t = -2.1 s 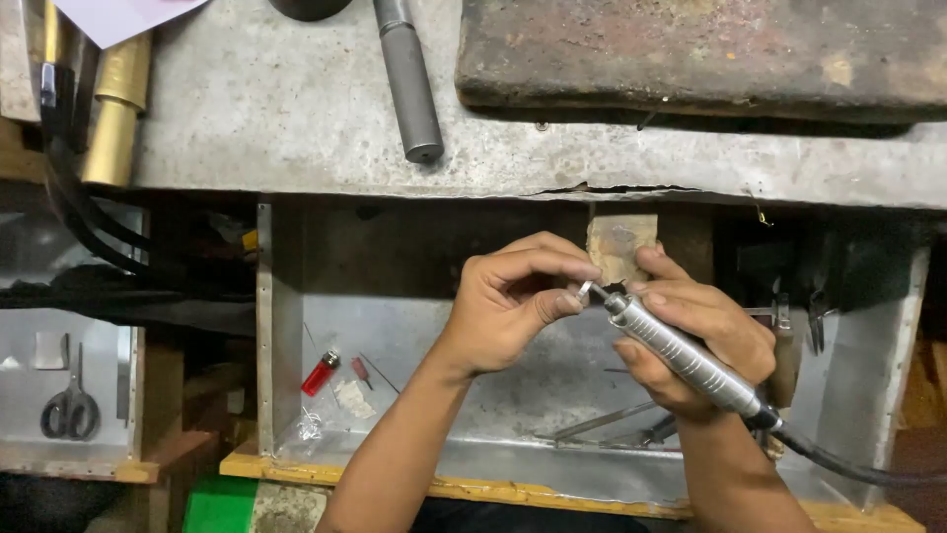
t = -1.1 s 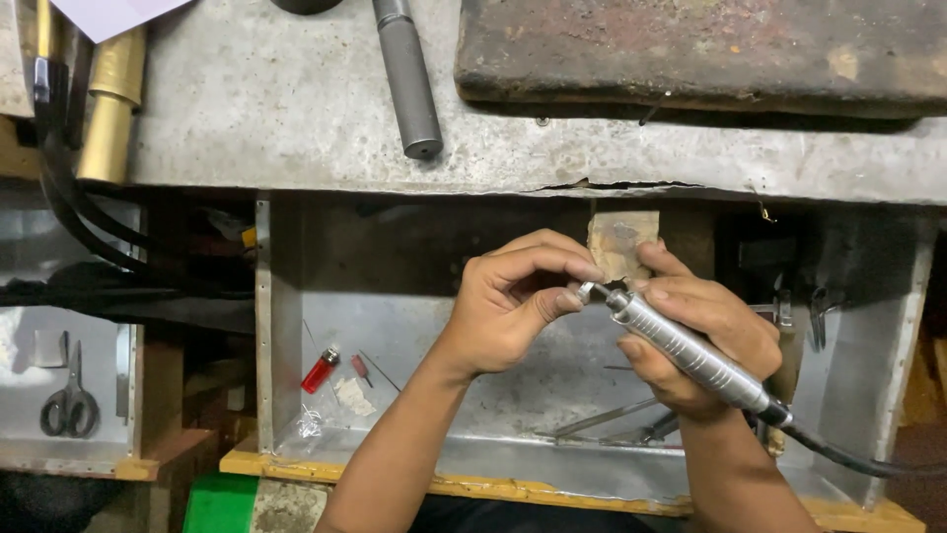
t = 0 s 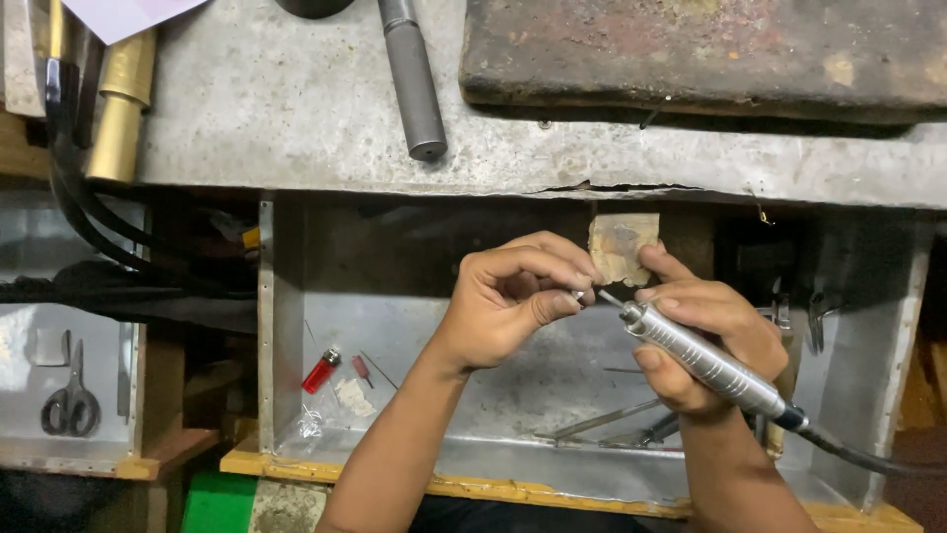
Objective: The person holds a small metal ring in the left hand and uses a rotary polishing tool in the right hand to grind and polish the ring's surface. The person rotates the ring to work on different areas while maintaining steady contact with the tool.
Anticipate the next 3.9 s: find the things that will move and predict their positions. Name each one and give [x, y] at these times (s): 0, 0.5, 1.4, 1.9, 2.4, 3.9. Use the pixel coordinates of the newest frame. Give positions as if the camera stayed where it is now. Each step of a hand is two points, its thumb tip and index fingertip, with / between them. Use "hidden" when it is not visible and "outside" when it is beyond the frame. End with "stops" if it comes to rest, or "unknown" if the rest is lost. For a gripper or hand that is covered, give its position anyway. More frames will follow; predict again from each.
silver rotary polishing tool: [704, 360] [685, 366] [711, 362] [687, 364] [688, 364] [680, 364]
left hand: [580, 305]/[586, 290] [587, 308]/[593, 281] [583, 303]/[588, 285] [587, 305]/[591, 268] [589, 305]/[590, 270] [588, 306]/[586, 258]
right hand: [643, 342]/[663, 304] [621, 346]/[645, 310] [652, 348]/[670, 307] [624, 347]/[652, 305] [628, 342]/[652, 306] [620, 346]/[646, 307]

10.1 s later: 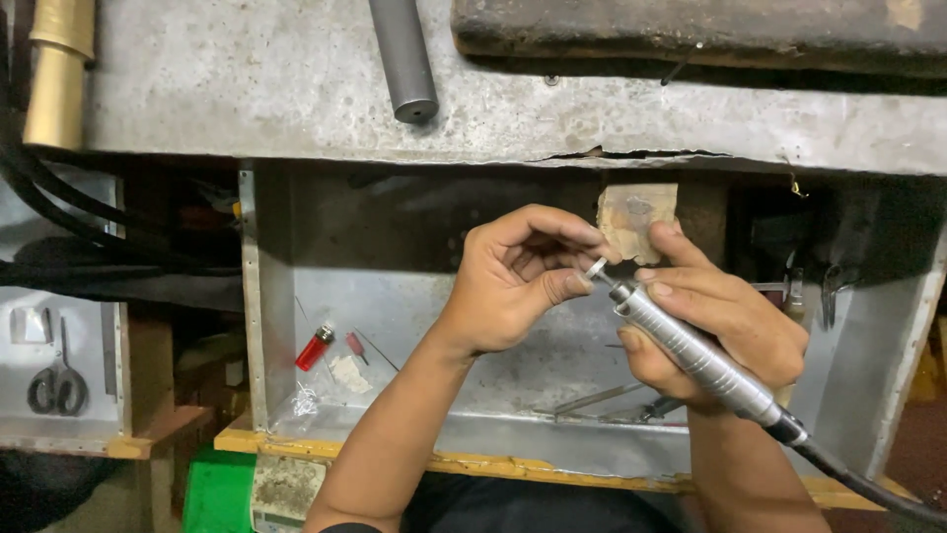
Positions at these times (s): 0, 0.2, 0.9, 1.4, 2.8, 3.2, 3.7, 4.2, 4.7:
silver rotary polishing tool: [695, 354] [696, 353] [696, 354] [692, 355] [696, 352] [691, 354] [695, 351] [691, 352] [721, 350]
right hand: [624, 338]/[657, 290] [626, 334]/[656, 290] [626, 335]/[652, 292] [623, 338]/[652, 294] [628, 335]/[657, 291] [628, 337]/[656, 294] [634, 331]/[665, 289] [626, 329]/[661, 290] [673, 339]/[703, 293]

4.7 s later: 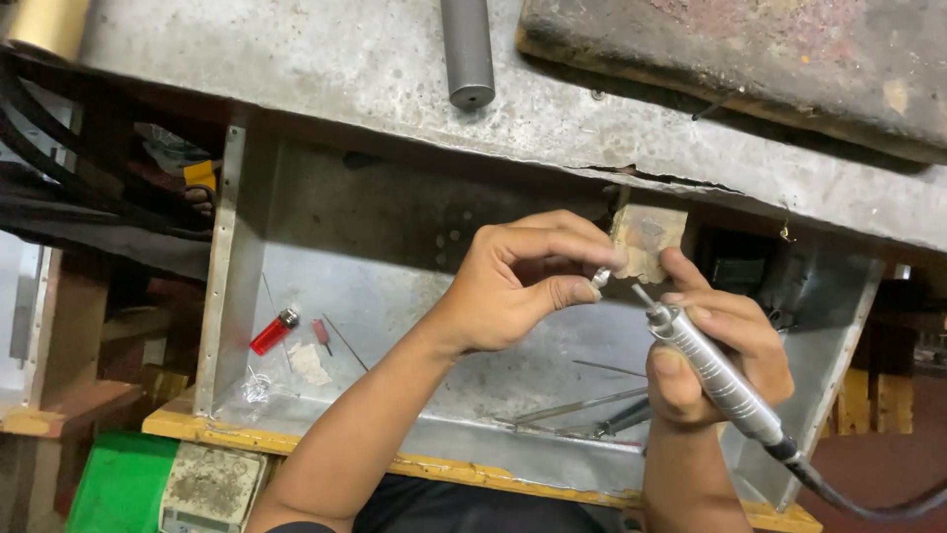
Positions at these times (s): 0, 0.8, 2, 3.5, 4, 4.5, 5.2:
silver rotary polishing tool: [712, 370] [709, 372] [680, 358] [686, 367] stops
left hand: [602, 291]/[618, 260] [606, 301]/[607, 262] [608, 293]/[618, 216] [607, 292]/[618, 225] stops
right hand: [670, 356]/[698, 317] [663, 353]/[693, 319] [621, 340]/[659, 300] [627, 345]/[659, 309] stops

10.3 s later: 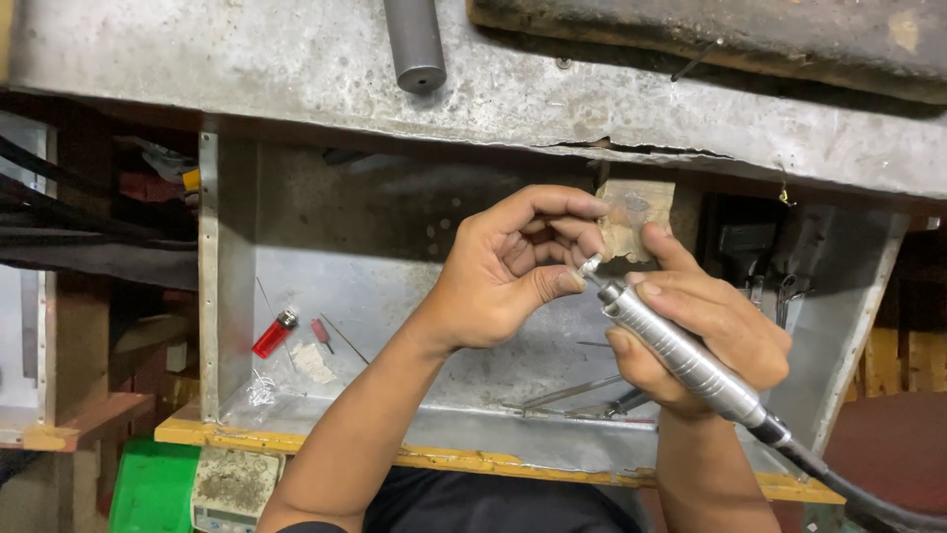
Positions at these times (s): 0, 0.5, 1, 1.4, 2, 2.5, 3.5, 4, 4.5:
silver rotary polishing tool: [682, 354] [715, 349] [690, 349] [681, 351] [682, 351] [698, 353] [699, 351] [683, 349] [674, 349]
left hand: [591, 278]/[599, 208] [586, 281]/[598, 255] [586, 277]/[598, 248] [592, 278]/[599, 256] [589, 280]/[599, 254] [585, 278]/[599, 238] [584, 286]/[601, 247] [586, 280]/[599, 221] [588, 282]/[599, 223]
right hand: [615, 332]/[646, 291] [657, 338]/[682, 289] [626, 332]/[657, 288] [615, 327]/[646, 286] [615, 333]/[645, 290] [630, 335]/[658, 294] [642, 333]/[671, 290] [619, 330]/[655, 286] [612, 327]/[646, 287]

